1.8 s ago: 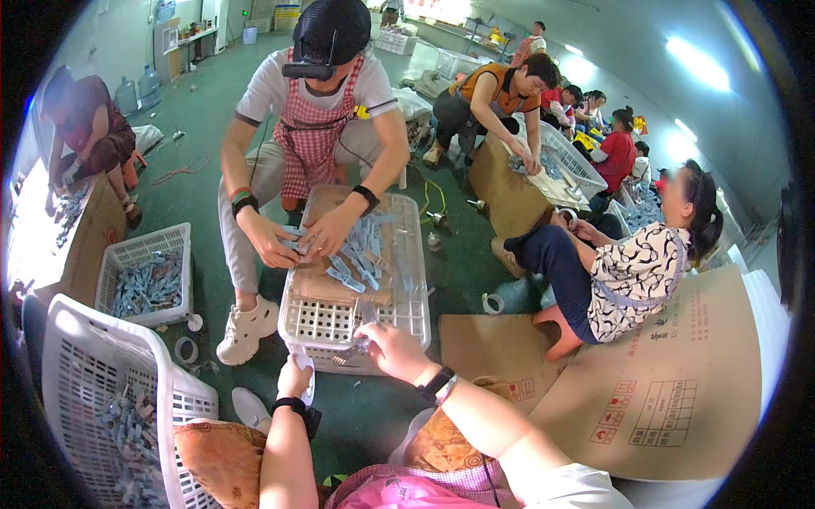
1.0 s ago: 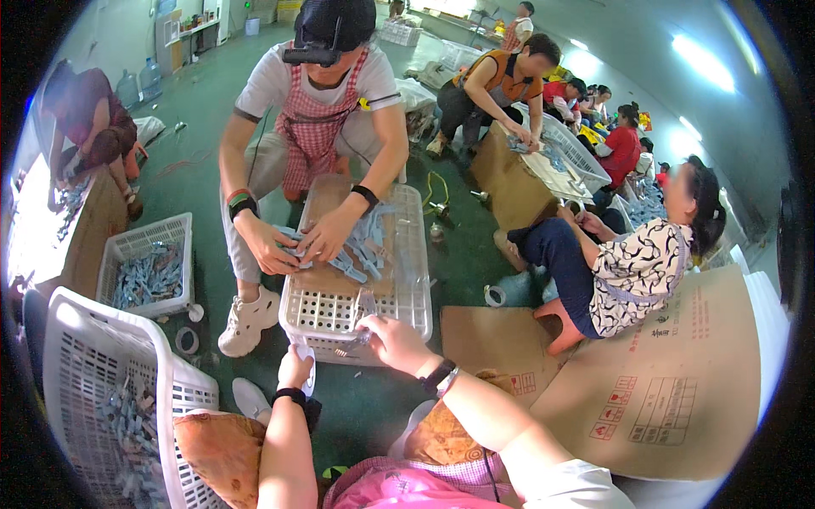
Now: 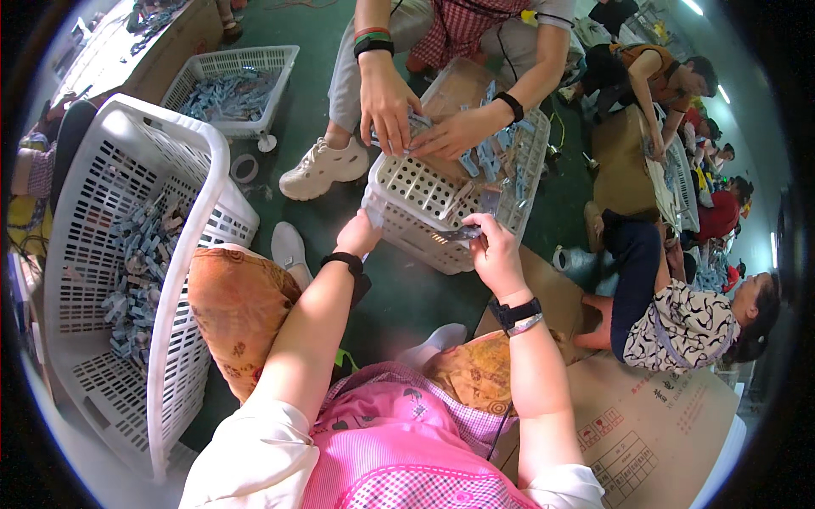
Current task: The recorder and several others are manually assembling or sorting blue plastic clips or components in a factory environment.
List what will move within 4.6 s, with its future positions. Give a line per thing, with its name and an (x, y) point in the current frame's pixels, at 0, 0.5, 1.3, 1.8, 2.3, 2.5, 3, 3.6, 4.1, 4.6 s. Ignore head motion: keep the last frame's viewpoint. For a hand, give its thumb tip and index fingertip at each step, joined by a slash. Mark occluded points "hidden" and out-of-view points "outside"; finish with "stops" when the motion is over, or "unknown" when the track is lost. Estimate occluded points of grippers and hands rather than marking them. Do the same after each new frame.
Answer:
white tape roll: (373, 214) (370, 212) (390, 190) (384, 210) (362, 231) (364, 226) (358, 227) (367, 219) stops
dark metal plate tool: (461, 233) (465, 235) (487, 235) (491, 235) (473, 224) (469, 222) (471, 230) (466, 230) (467, 229) (467, 237)
left hand: (378, 230)/(363, 217) (374, 236)/(358, 222) (391, 227)/(372, 183) (375, 219)/(380, 206) (377, 243)/(360, 245) (377, 241)/(354, 239) (369, 240)/(345, 241) (377, 235)/(355, 228) (376, 242)/(359, 219) (379, 227)/(360, 196)
right hand: (477, 239)/(469, 222) (482, 243)/(476, 226) (490, 242)/(487, 228) (493, 245)/(490, 230) (480, 231)/(474, 217) (475, 230)/(469, 216) (481, 238)/(475, 223) (477, 237)/(469, 222) (466, 242)/(463, 230) (469, 249)/(466, 237)

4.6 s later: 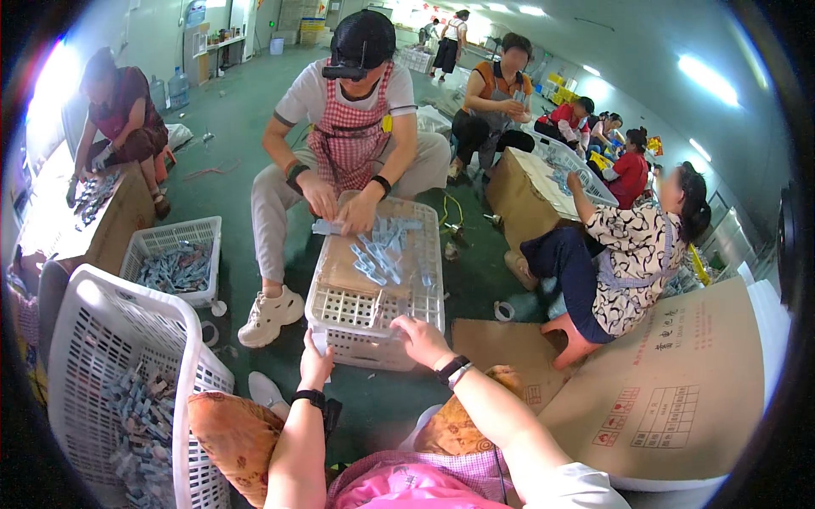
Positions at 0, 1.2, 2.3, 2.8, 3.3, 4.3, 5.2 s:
white tape roll: (320, 344) (324, 334) (327, 369) (337, 367) (328, 352) (328, 352) (311, 308)
dark metal plate tool: (396, 324) (393, 330) (376, 332) (369, 326) (347, 321) (378, 325) (423, 310)
left hand: (330, 349)/(307, 330) (328, 347)/(310, 327) (332, 361)/(314, 350) (339, 350)/(328, 334) (332, 345)/(332, 338) (331, 343)/(330, 341) (309, 279)/(311, 276)
right hand: (402, 333)/(395, 325) (406, 330)/(395, 322) (368, 349)/(376, 306) (367, 330)/(373, 304) (349, 328)/(342, 307) (380, 331)/(378, 312) (415, 314)/(428, 296)

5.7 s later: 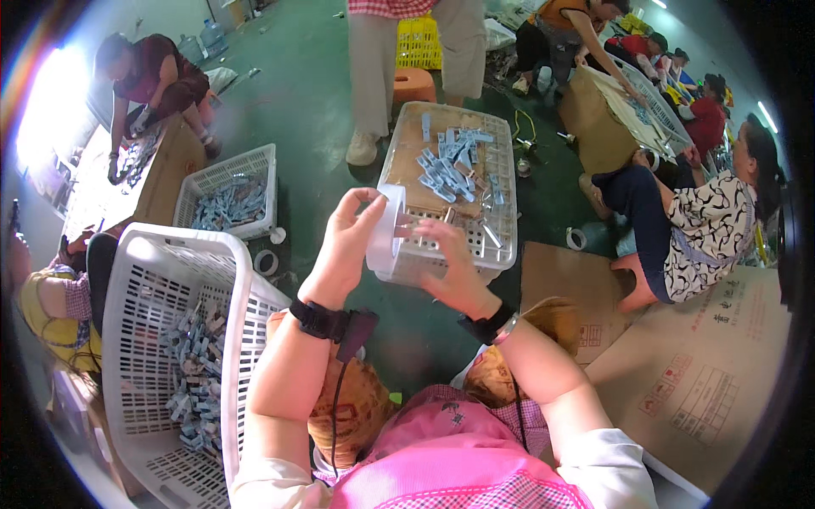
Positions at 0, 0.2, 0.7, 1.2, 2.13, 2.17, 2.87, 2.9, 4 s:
white tape roll: (386, 229) (407, 240) (411, 249) (415, 261) (427, 277) (427, 278) (428, 266) (428, 267) (439, 287)
left hand: (383, 202)/(385, 199) (408, 216)/(406, 212) (415, 218)/(415, 216) (416, 230)/(417, 230) (423, 243)/(425, 243) (424, 244)/(426, 244) (436, 239)/(442, 240) (436, 240)/(442, 241) (440, 248)/(451, 251)
right hand: (416, 269)/(429, 230) (400, 286)/(406, 251) (405, 287)/(413, 267) (413, 302)/(418, 285) (417, 322)/(425, 300) (418, 324)/(425, 301) (457, 255)/(458, 233) (457, 254)/(456, 233) (468, 263)/(463, 250)

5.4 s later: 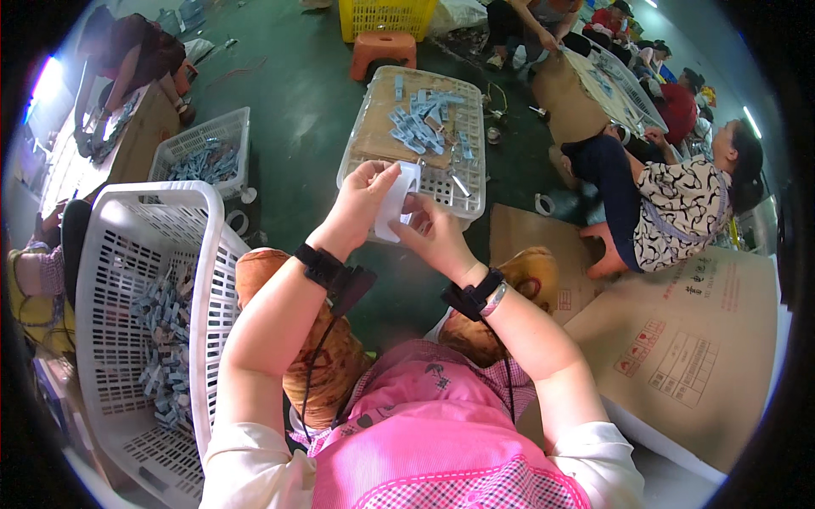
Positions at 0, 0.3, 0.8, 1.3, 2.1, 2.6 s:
white tape roll: (399, 201) (376, 188) (377, 158) (377, 158) (367, 134) (367, 134)
left hand: (394, 165)/(402, 172) (370, 161)/(368, 158) (338, 144)/(323, 120) (370, 165)/(375, 164) (363, 172)/(363, 159) (389, 201)/(387, 186)
right hand: (393, 227)/(405, 207) (375, 223)/(382, 207) (393, 178)/(393, 177) (396, 190)/(395, 174) (411, 188)/(405, 170) (410, 273)/(403, 262)

